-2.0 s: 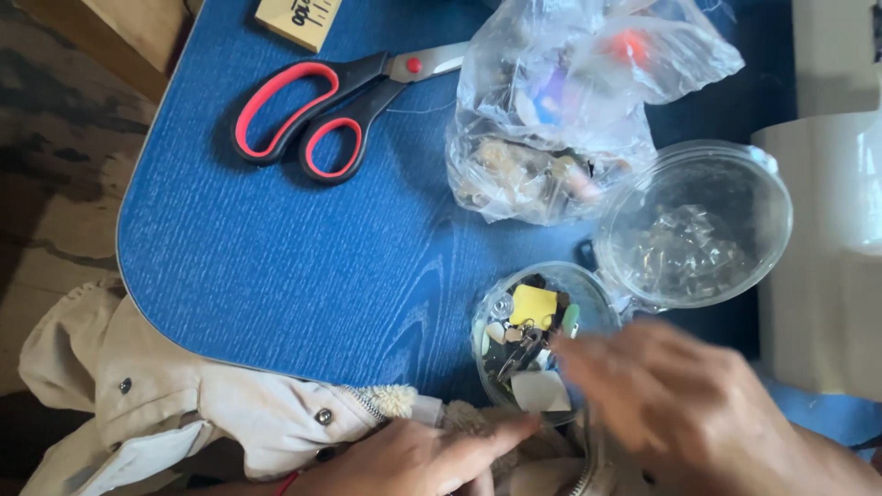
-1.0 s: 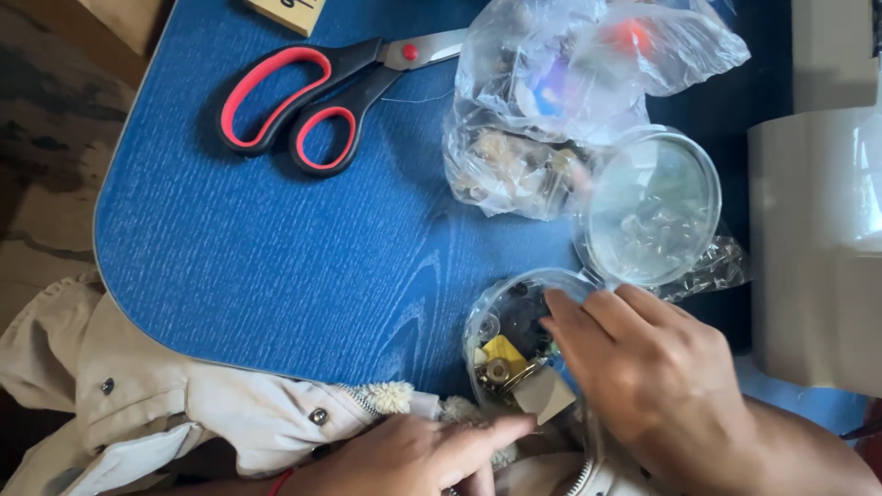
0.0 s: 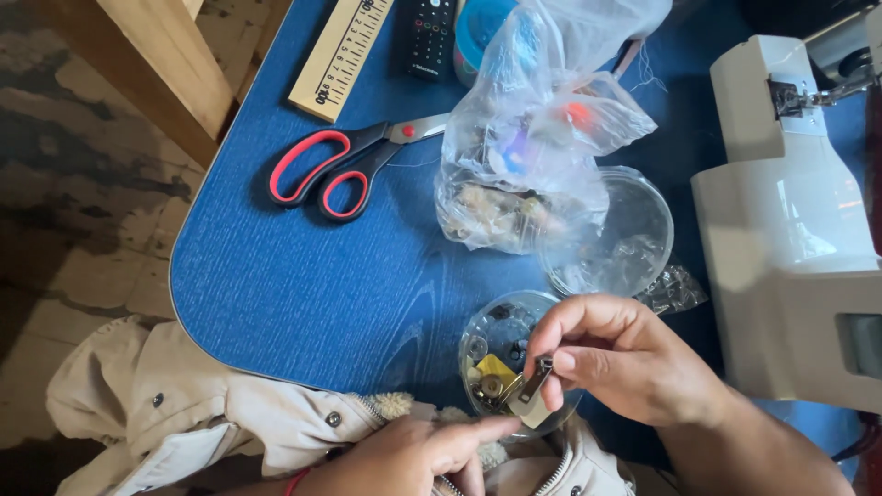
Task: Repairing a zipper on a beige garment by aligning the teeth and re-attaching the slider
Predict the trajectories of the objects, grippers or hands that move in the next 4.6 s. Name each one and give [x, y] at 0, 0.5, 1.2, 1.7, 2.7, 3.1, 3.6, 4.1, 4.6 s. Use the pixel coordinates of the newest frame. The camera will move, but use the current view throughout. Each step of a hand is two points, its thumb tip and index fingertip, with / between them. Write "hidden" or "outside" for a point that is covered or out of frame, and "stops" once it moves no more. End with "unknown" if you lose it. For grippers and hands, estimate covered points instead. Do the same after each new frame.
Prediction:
beige jacket: [255, 420] [270, 459] outside outside outside outside outside outside outside
metal zipper slider: [539, 375] [568, 411] outside outside outside outside outside outside outside
left hand: outside/[536, 419] outside/[525, 454] outside outside outside outside outside outside outside
right hand: [558, 357]/[540, 356] [570, 435]/[578, 402] outside outside outside outside outside outside outside

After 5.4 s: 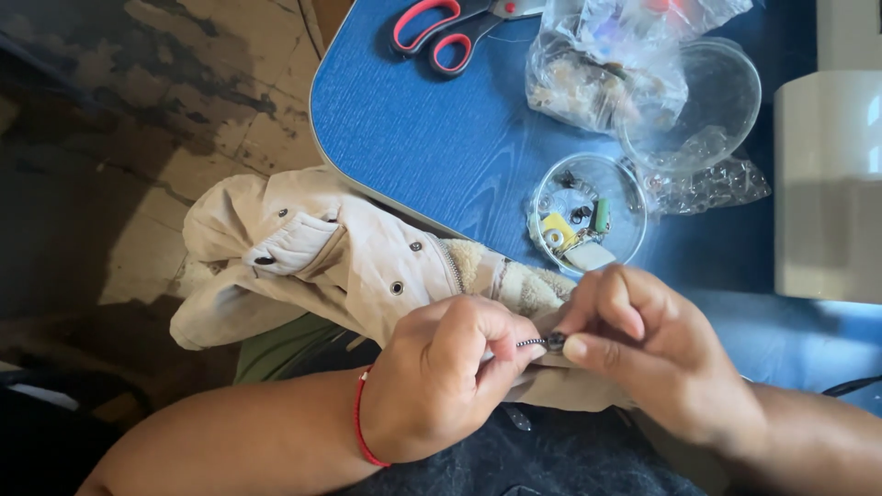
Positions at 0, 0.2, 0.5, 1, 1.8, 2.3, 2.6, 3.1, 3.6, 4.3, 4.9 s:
metal zipper slider: [555, 340] [552, 344] [546, 327] [554, 327] [562, 339] [568, 335] [572, 340] [577, 333] [584, 336] [590, 341] [572, 348]
left hand: [533, 349]/[500, 348] [529, 350]/[488, 336] [533, 345]/[491, 317] [549, 357]/[538, 332] [554, 350]/[543, 335] [553, 350]/[555, 327] [559, 349]/[557, 332] [561, 346]/[569, 336] [565, 352]/[570, 335] [575, 360]/[580, 337] [561, 352]/[568, 348]
right hand: [569, 343]/[631, 340] [569, 351]/[625, 391] [563, 329]/[628, 330] [572, 328]/[607, 311] [582, 342]/[575, 329] [579, 344]/[583, 329] [594, 349]/[595, 344] [601, 340]/[582, 319] [598, 341]/[580, 319] [596, 335]/[587, 334] [611, 396]/[582, 358]

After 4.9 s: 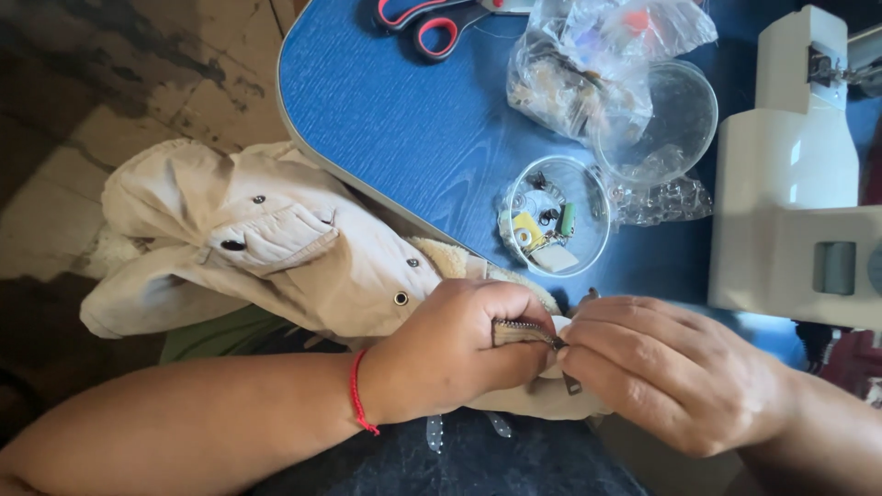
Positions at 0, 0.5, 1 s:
left hand: [546, 349]/[550, 346] [548, 367]/[556, 347] [538, 367]/[553, 348]
right hand: [596, 395]/[569, 355] [594, 364]/[575, 361] [589, 368]/[577, 376]

